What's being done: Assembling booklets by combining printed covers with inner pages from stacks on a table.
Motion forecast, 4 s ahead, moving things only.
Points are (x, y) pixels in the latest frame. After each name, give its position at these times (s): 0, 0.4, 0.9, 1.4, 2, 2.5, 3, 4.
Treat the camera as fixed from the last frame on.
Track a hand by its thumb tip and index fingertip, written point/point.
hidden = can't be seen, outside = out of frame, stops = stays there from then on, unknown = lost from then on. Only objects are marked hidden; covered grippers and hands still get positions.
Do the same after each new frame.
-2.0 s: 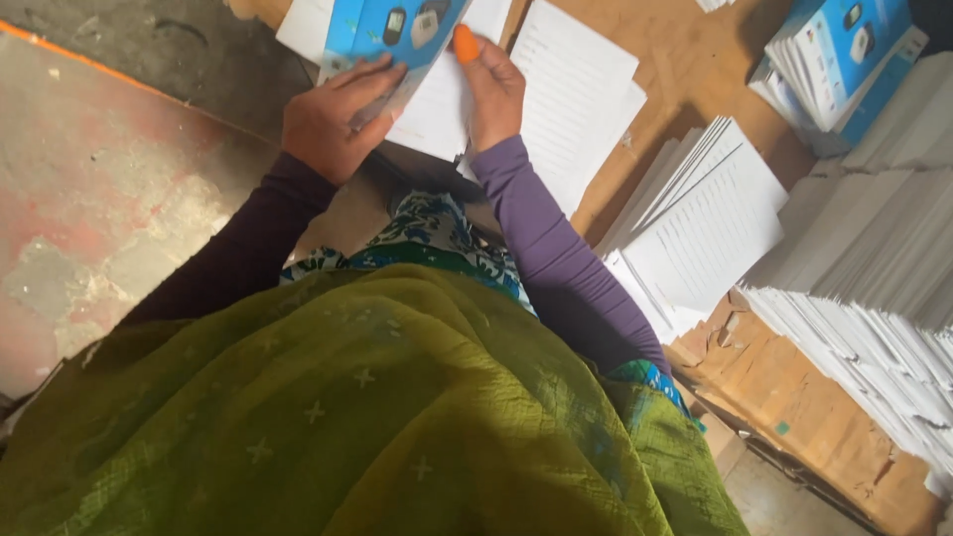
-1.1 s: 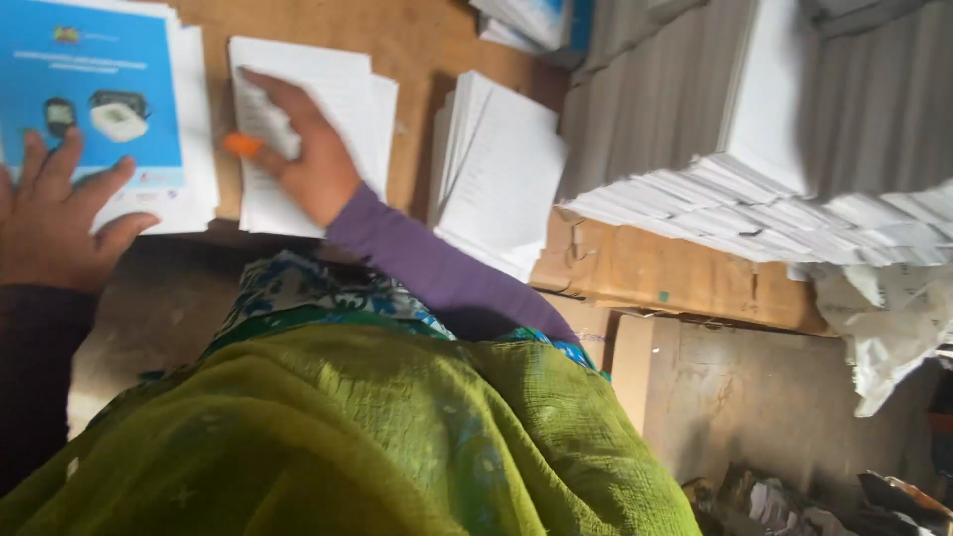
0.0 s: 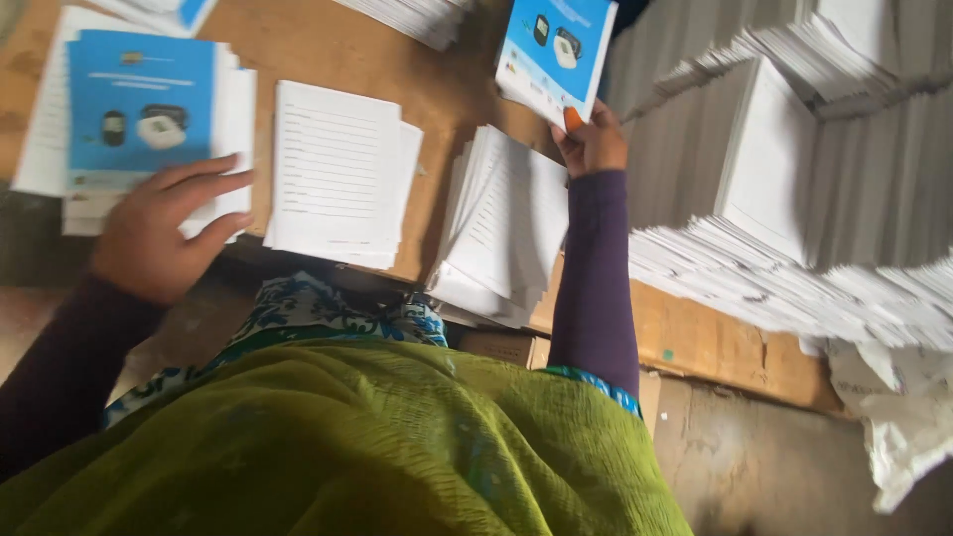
blue printed booklet cover: (555, 48) (263, 119) (223, 176) (221, 188) (195, 205) (178, 192) (168, 194) (122, 203)
blue printed booklet cover: hidden hidden hidden hidden (235, 183) (226, 187) (213, 196) (213, 177)
left hand: (244, 216)/(247, 173) (237, 177)/(171, 105) (263, 263)/(217, 166) (234, 257)/(208, 180) (179, 230)/(115, 159) (234, 247)/(208, 210) (234, 249)/(206, 212) (118, 227)/(128, 229)
right hand: (565, 122)/(579, 100) (358, 227)/(379, 170) (272, 276)/(258, 231) (263, 269)/(253, 240) (263, 270)/(272, 218) (245, 291)/(256, 228) (256, 275)/(243, 238) (285, 224)/(259, 201)

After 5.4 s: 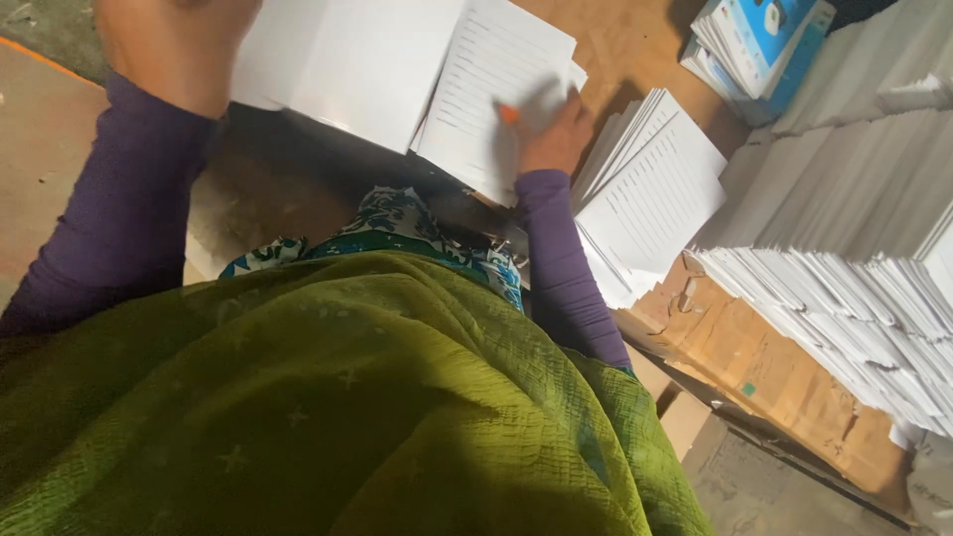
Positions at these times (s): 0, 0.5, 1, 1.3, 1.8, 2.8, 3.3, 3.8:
blue printed booklet cover: hidden hidden (296, 52) (331, 2) (334, 13) (291, 76) (276, 61) (297, 56)
blue printed booklet cover: hidden hidden (350, 121) (380, 39) (385, 50) (375, 52) (374, 53) (400, 36)
folded set of white inner pages: (494, 92) (526, 98) (388, 43) hidden hidden hidden hidden hidden
right hand: (495, 102)/(575, 85) (544, 125)/(588, 122) (430, 44)/(442, 6) (430, 19)/outside (436, 25)/(430, 12) (447, 47)/(446, 46) (448, 46)/(451, 51) (461, 30)/(472, 42)

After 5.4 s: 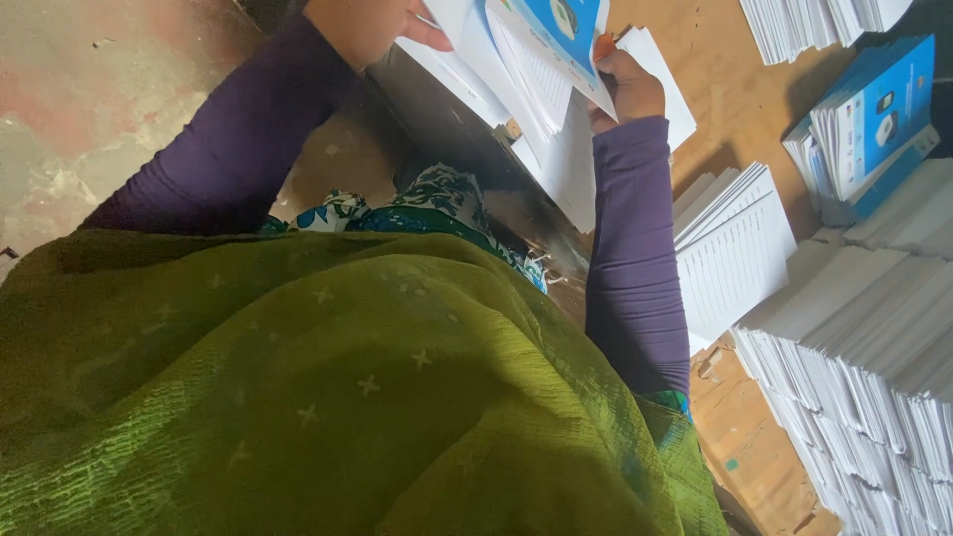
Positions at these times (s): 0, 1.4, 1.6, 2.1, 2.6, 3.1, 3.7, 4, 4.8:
blue printed booklet cover: hidden hidden hidden (493, 54) (468, 50) (508, 37) (610, 171) (640, 209) (638, 212)
folded set of white inner pages: (670, 101) (670, 101) (670, 101) (629, 147) (639, 166) (613, 100) (676, 140) (675, 206) (700, 198)
right hand: (609, 53)/(596, 55) (609, 266)/(597, 261) (612, 248)/(591, 241) (626, 168)/(679, 172) (635, 192)/(694, 195) (621, 143)/(694, 127) (668, 204)/(678, 187) (660, 232)/(667, 229) (643, 234)/(661, 213)

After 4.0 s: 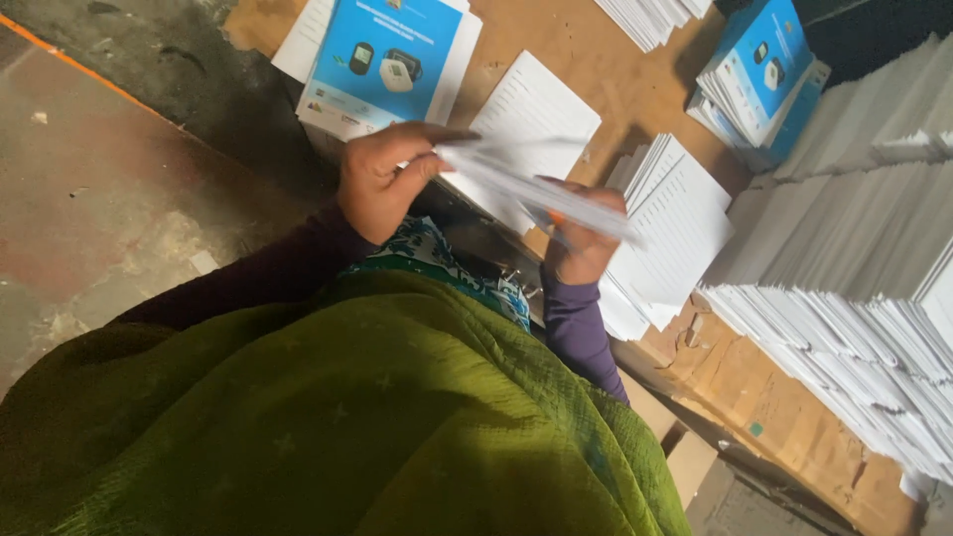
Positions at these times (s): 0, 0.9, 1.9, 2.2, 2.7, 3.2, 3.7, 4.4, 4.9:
blue printed booklet cover: (529, 191) (521, 192) (389, 81) (395, 69) hidden hidden hidden hidden hidden
stack of blue-covered booklets: hidden hidden hidden hidden (416, 53) (420, 22) (409, 56) (516, 188) (563, 190)
left hand: (459, 152)/(462, 148) (459, 156)/(461, 153) (347, 38)/(334, 28) (364, 38)/(337, 24) (388, 57)/outside (388, 60)/(397, 0) (390, 61)/outside (468, 140)/(477, 142) (536, 153)/(518, 126)
right hand: (566, 209)/(575, 206) (542, 213)/(555, 191) (480, 200)/(492, 160) (427, 142)/(452, 100) (413, 150)/(443, 107) (410, 150)/(444, 106) (410, 148)/(444, 105) (583, 135)/(520, 140) (607, 176)/(562, 174)

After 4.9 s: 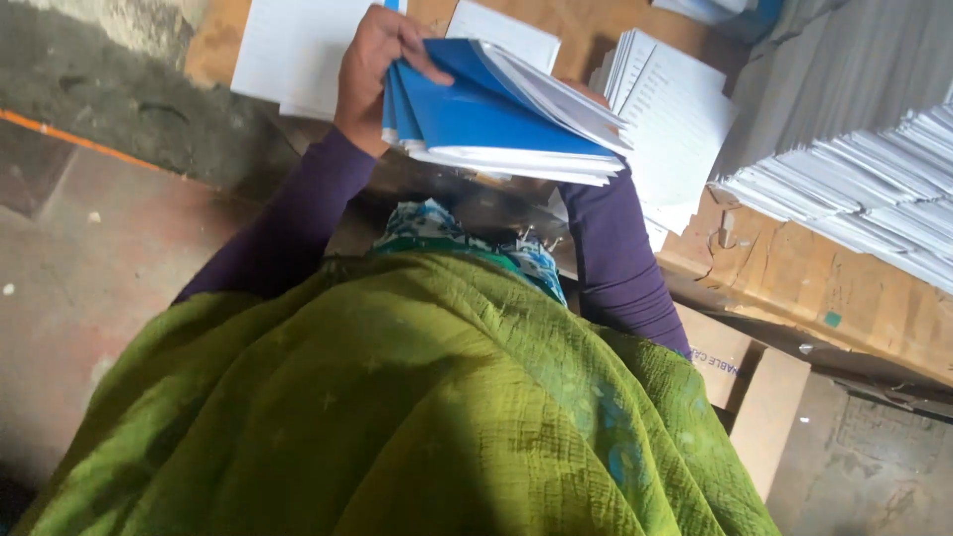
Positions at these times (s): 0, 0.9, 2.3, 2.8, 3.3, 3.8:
stack of blue-covered booklets: (503, 113) (513, 111) (467, 118) (478, 107) (484, 108) (466, 103)
white lined pages: (295, 48) (295, 48) (295, 48) (298, 77) (300, 100) (321, 95)
left hand: (448, 77)/(419, 54) (458, 82)/(436, 64) (417, 98)/(409, 69) unknown
right hand: (549, 87)/(513, 106) (601, 169)/(563, 158) (501, 127)/(514, 92) (499, 125)/(522, 85) (505, 123)/(525, 85) (493, 115)/(503, 81)

